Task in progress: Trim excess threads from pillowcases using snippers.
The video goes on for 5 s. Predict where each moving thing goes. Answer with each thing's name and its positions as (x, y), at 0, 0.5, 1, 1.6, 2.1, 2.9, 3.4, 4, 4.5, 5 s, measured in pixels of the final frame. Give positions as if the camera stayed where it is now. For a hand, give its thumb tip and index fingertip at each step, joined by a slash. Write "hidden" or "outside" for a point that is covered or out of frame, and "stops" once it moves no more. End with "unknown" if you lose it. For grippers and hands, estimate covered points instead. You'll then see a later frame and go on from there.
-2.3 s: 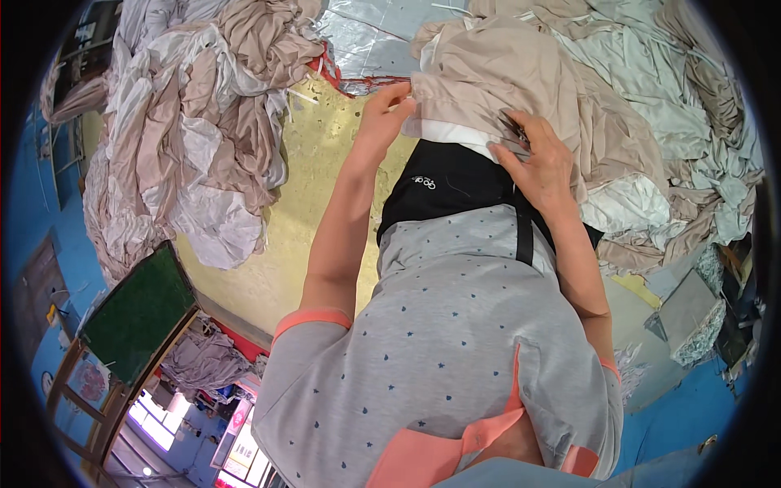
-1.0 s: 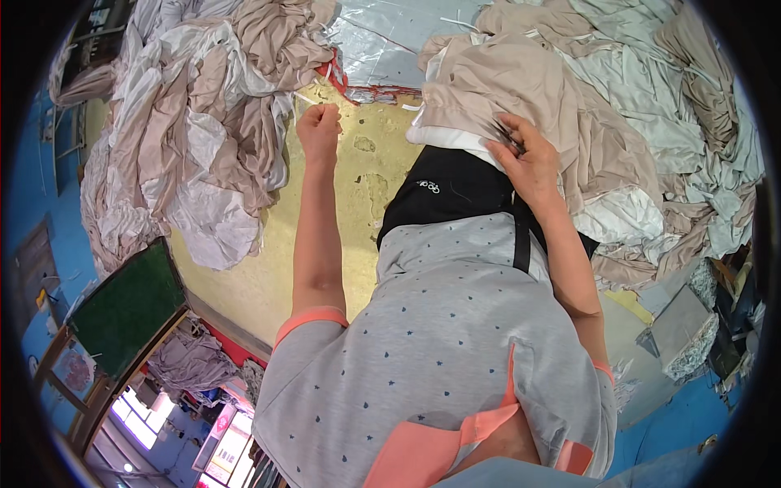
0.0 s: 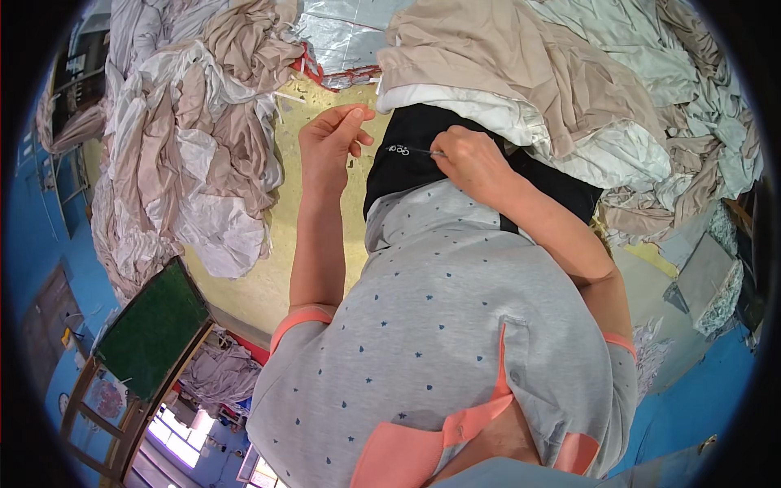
beige and white pillowcase: (500, 67) (500, 67) (512, 75) (500, 66) (493, 64) (493, 67) (484, 72) (493, 71) (498, 61) (496, 51)
black thread snippers: (427, 152) (631, 205) (610, 194) (577, 179) (543, 137) (582, 107) (572, 103) (577, 97) (575, 72) (538, 29)
left hand: (360, 111)/(366, 109) (403, 110)/(393, 76) (430, 92)/(428, 62) (402, 79)/(409, 60) (368, 64)/(373, 51) (354, 36)/(361, 50) (337, 33)/(345, 41) (342, 28)/(353, 33) (391, 15)/(396, 20) (445, 46)/(449, 42)
right hand: (440, 158)/(440, 149) (611, 201)/(609, 205) (599, 273)/(601, 278) (564, 163)/(581, 137) (541, 131)/(539, 112) (557, 100)/(553, 105) (545, 97)/(543, 107) (552, 90)/(548, 99) (551, 64)/(541, 51) (500, 36)/(505, 47)

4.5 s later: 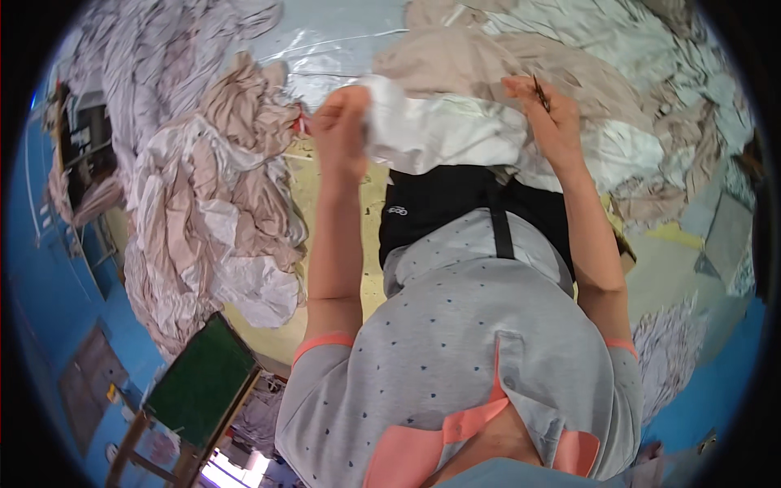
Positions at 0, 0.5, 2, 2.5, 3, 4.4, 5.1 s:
beige and white pillowcase: (470, 98) (461, 89) (607, 39) (540, 92) (543, 128) (560, 131) (531, 120)
black thread snippers: (541, 94) (490, 70) hidden hidden (697, 205) (648, 175) (625, 146)
left hand: (355, 92)/(361, 95) (409, 112)/(414, 104) outside (77, 199)/(65, 188) (339, 126)/(335, 129) (362, 131)/(361, 127) (362, 130)/(362, 127)
right hand: (515, 94)/(504, 82) (455, 90)/(464, 97) unknown

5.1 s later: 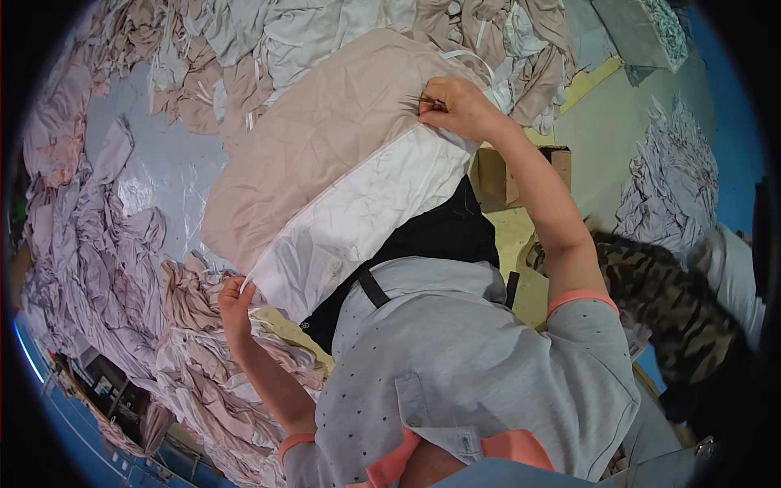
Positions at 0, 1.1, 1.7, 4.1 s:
beige and white pillowcase: (348, 165) (318, 189) (310, 205) (156, 205)
black thread snippers: (427, 102) (401, 146) (414, 119) hidden
left hand: (252, 285)/(250, 283) (253, 283)/(242, 279) (264, 299)/(250, 287) (97, 381)/(87, 379)
right hand: (427, 116)/(428, 105) (399, 149)/(379, 129) (403, 132)/(405, 126) unknown

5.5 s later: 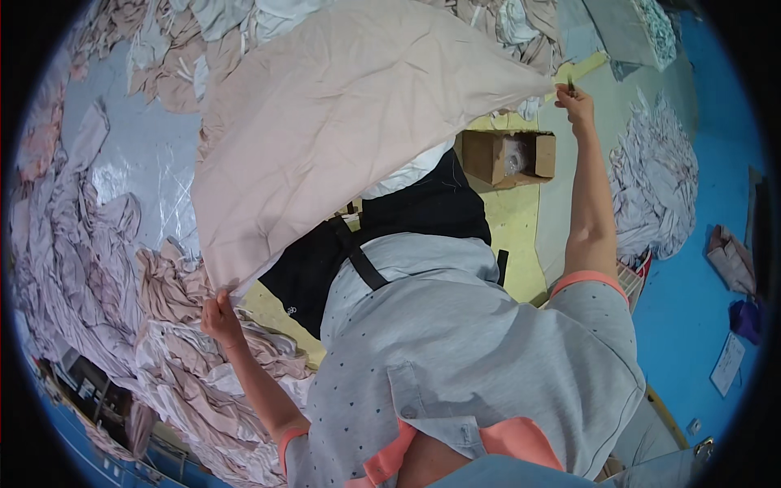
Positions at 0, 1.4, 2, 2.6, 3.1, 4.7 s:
beige and white pillowcase: (348, 122) (333, 121) (326, 126) (321, 126) (321, 127) (363, 121)
black thread snippers: (570, 87) (542, 155) (456, 133) (454, 146) (484, 129) (470, 132)
left hand: (223, 289)/(222, 305) (200, 278)/(202, 295) (200, 278)/(201, 295) (198, 276)/(200, 294) (200, 276)/(201, 293) (419, 148)/(418, 156)
right hand: (559, 92)/(557, 87) (535, 158)/(540, 155) (442, 140)/(450, 138) (439, 153)/(447, 134) (469, 134)/(475, 136) (451, 138)/(452, 144)

